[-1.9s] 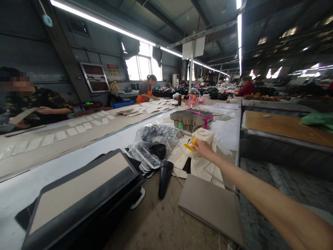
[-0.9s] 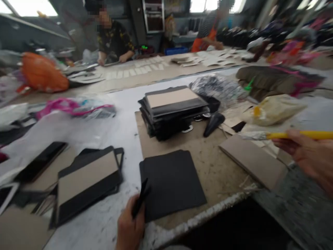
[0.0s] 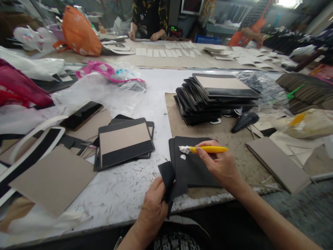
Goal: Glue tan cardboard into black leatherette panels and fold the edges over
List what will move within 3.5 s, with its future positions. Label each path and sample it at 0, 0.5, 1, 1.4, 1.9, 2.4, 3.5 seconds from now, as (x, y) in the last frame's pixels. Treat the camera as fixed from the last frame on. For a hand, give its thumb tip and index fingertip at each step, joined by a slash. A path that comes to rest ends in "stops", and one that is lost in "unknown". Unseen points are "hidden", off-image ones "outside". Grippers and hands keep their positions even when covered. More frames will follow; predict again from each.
yellow glue brush: (204, 149) (218, 176) (257, 187) (264, 160) (265, 168) (252, 154) (227, 169)
black fabric strip: (169, 181) (176, 191) (172, 192) (169, 191) (171, 192) (171, 192) (169, 186)
left hand: (166, 191)/(175, 180) (167, 197)/(179, 184) (171, 197)/(180, 186) (167, 197)/(178, 186) (168, 197)/(177, 184) (168, 197)/(176, 184) (170, 193)/(177, 185)
right hand: (200, 151)/(199, 151) (213, 173)/(212, 175) (252, 180)/(252, 181) (259, 157)/(256, 157) (258, 166)/(252, 166) (249, 156)/(245, 155) (222, 166)/(219, 166)

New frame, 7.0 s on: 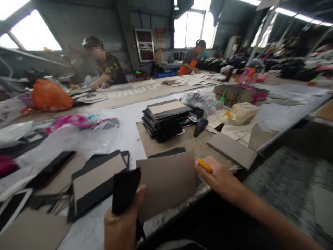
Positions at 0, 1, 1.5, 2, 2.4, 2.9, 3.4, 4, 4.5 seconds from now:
yellow glue brush: (207, 167) (193, 160) (193, 160) stops
tan cardboard sheet: (168, 183) (172, 170) stops
black fabric strip: (126, 192) (148, 170) (149, 171) stops
left hand: (142, 187)/(139, 187) (154, 174)/(151, 182) (155, 175)/(151, 181) (156, 175)/(151, 182) (157, 174)/(151, 182) stops
right hand: (194, 166)/(197, 174) (185, 164)/(193, 168) (186, 165)/(191, 169) stops

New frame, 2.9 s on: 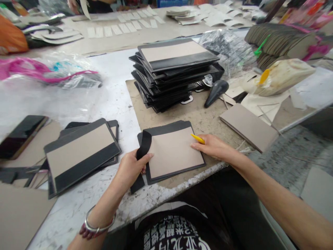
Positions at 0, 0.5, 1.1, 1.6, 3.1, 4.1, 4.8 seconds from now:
black fabric strip: (144, 147) (145, 147) (144, 147) (145, 147) (146, 147) (153, 170) (167, 183)
left hand: (153, 154)/(146, 161) (152, 154)/(147, 158) (152, 154)/(147, 158) (152, 154)/(148, 158) (152, 153)/(147, 160) (142, 176)/(152, 164) (156, 180)/(165, 168)

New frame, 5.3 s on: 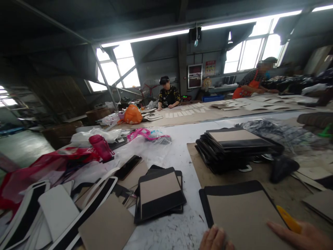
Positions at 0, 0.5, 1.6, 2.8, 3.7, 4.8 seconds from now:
yellow glue brush: (290, 222) (295, 195) (259, 196) (260, 203) (266, 196) (251, 189)
black leatherette panel: (234, 189) (225, 160) (212, 172) (214, 175) (211, 172) (206, 171)
tan cardboard sheet: (247, 221) (241, 199) (220, 199) (223, 204) (223, 208) (216, 199)
black fabric strip: (218, 246) (196, 216) (198, 233) (194, 233) hidden (183, 192)
right hand: (264, 219)/(275, 239) (260, 197)/(262, 210) (239, 192)/(240, 203) (239, 203)/(242, 213) (243, 192)/(241, 206) (232, 190)/(235, 202)

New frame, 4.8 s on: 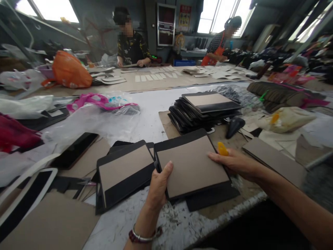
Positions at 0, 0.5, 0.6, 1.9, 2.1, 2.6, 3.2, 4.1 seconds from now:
yellow glue brush: (224, 151) (225, 161) (224, 162) (231, 170) (218, 166) (214, 163) (208, 159) (207, 161)
black leatherette panel: (182, 140) (176, 138) (176, 138) (203, 157) stops
tan cardboard sheet: (191, 165) (183, 161) (183, 161) (202, 179) stops
black fabric strip: (158, 167) hidden hidden (206, 211) (212, 215) (214, 213) (211, 215) (211, 215)
left hand: (173, 162)/(173, 162) (167, 161)/(166, 157) (167, 161)/(166, 157) (203, 211)/(202, 202) (196, 205)/(207, 196) (195, 206)/(207, 195) (191, 206)/(206, 195) (191, 207)/(205, 194)
right hand: (208, 155)/(208, 164) (211, 163)/(221, 179) (210, 165)/(224, 184) (230, 166)/(227, 169) (220, 161)/(215, 162) (215, 159)/(212, 161) (209, 158)/(206, 158) (207, 157)/(204, 158)

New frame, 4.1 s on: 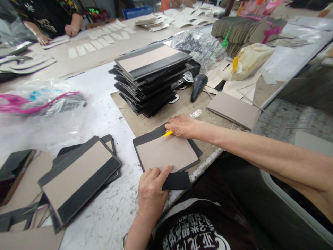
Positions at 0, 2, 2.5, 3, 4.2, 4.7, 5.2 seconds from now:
yellow glue brush: (171, 133) hidden hidden (194, 127) (188, 129) (178, 128) (181, 125)
black leatherette panel: (152, 135) hidden hidden (146, 113) (136, 114) (129, 111) (128, 114)
tan cardboard sheet: (165, 153) hidden hidden (166, 143) (155, 145) (150, 145) (147, 141)
black fabric strip: (176, 181) hidden hidden (124, 146) (119, 148) (119, 148) (115, 148)

